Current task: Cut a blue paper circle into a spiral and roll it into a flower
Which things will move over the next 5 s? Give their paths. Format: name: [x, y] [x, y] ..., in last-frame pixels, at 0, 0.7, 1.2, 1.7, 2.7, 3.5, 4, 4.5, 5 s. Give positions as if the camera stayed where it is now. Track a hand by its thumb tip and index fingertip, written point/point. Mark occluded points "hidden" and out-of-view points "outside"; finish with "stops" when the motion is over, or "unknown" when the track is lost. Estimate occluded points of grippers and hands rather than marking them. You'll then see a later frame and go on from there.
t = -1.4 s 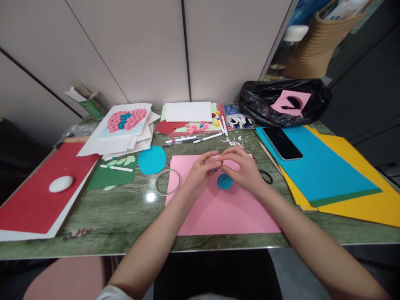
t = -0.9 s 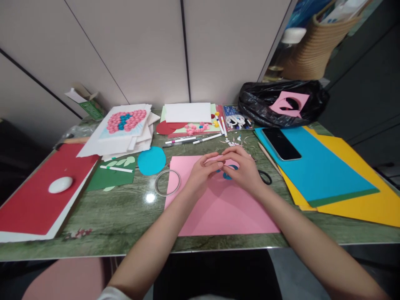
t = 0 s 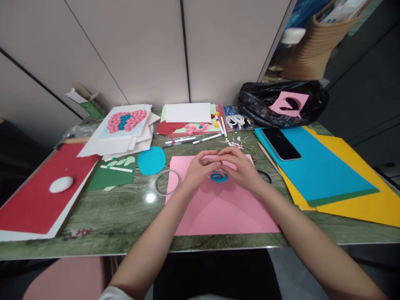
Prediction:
blue paper spiral: [218, 176] [217, 172] [218, 175] [223, 174] [226, 181] [230, 171] [223, 180] [226, 173] [224, 178]
left hand: [222, 163]/[216, 154] [221, 161]/[218, 154] [221, 168]/[221, 157] [224, 163]/[219, 153] [227, 178]/[228, 161] [224, 164]/[218, 153] [226, 173]/[222, 157] [225, 167]/[219, 153] [224, 175]/[224, 158]
right hand: [221, 165]/[213, 161] [221, 164]/[212, 159] [220, 168]/[214, 165] [221, 165]/[217, 162] [222, 178]/[217, 176] [223, 165]/[221, 163] [224, 172]/[219, 172] [223, 164]/[222, 163] [223, 173]/[218, 172]

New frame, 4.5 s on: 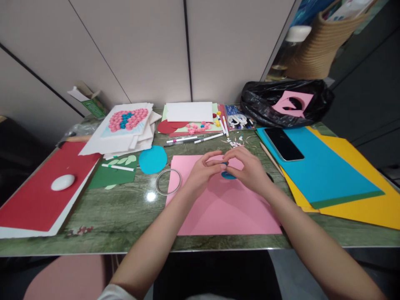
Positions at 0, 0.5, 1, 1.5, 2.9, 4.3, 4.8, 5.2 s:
blue paper spiral: [228, 173] [225, 178] [226, 174] [224, 174] [224, 174] [225, 172] [216, 164] [227, 159]
left hand: [227, 167]/[221, 153] [225, 175]/[225, 158] [225, 162]/[220, 153] [225, 167]/[220, 153] [226, 168]/[220, 156] [226, 167]/[222, 159] [219, 159]/[214, 154] [223, 162]/[216, 155]
right hand: [225, 164]/[224, 163] [225, 173]/[220, 172] [223, 163]/[222, 162] [223, 166]/[220, 163] [224, 167]/[218, 166] [224, 166]/[219, 164] [222, 167]/[221, 158] [226, 159]/[229, 154]

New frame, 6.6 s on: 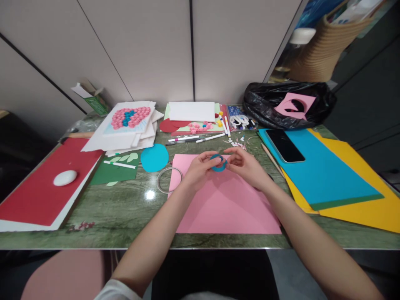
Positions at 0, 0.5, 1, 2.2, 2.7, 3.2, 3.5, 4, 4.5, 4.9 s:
blue paper spiral: [218, 163] [217, 161] [220, 164] [228, 164] [229, 169] [230, 167] [231, 167] [230, 167] [234, 163] [227, 165]
left hand: [222, 159]/[217, 154] [221, 158]/[215, 152] [224, 160]/[218, 152] [227, 163]/[225, 153] [231, 171]/[229, 157] [230, 165]/[225, 152] [230, 166]/[225, 152] [229, 170]/[226, 154] [230, 165]/[224, 154] [227, 166]/[221, 152]
right hand: [225, 165]/[224, 154] [227, 160]/[226, 153] [226, 163]/[221, 157] [225, 163]/[224, 162] [224, 172]/[219, 171] [226, 166]/[220, 162] [226, 166]/[220, 163] [225, 169]/[217, 167] [225, 162]/[225, 162] [224, 165]/[220, 160]

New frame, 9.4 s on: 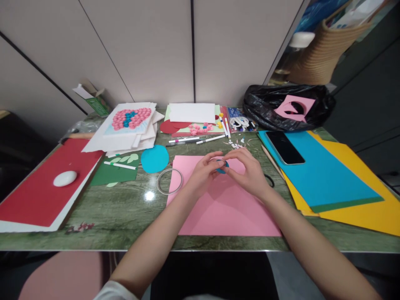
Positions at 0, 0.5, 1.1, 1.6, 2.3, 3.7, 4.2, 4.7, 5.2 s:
blue paper spiral: [223, 167] [221, 162] [221, 161] [223, 165] [227, 163] [226, 161] [225, 161] [226, 167] [227, 160]
left hand: [224, 162]/[222, 154] [224, 163]/[218, 154] [226, 167]/[220, 158] [227, 166]/[224, 158] [228, 165]/[224, 162] [226, 164]/[222, 161] [226, 162]/[222, 161] [224, 171]/[227, 172] [229, 166]/[224, 163]
right hand: [226, 166]/[224, 161] [224, 165]/[226, 163] [227, 165]/[226, 164] [229, 165]/[229, 165] [229, 161]/[230, 163] [227, 162]/[225, 160] [227, 161]/[225, 159] [228, 170]/[227, 169] [229, 164]/[228, 162]

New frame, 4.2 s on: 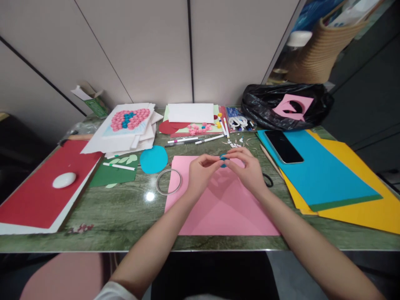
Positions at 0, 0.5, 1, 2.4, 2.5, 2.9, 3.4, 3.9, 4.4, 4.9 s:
left hand: [224, 162]/[220, 161] [222, 171]/[225, 172] [227, 166]/[223, 163] [225, 164]/[221, 160] [226, 165]/[221, 160] [225, 164]/[220, 159] [221, 164]/[221, 160] [221, 165]/[224, 159] [221, 164]/[223, 157] [221, 165]/[224, 155]
right hand: [226, 161]/[223, 159] [227, 170]/[225, 169] [227, 164]/[226, 162] stops

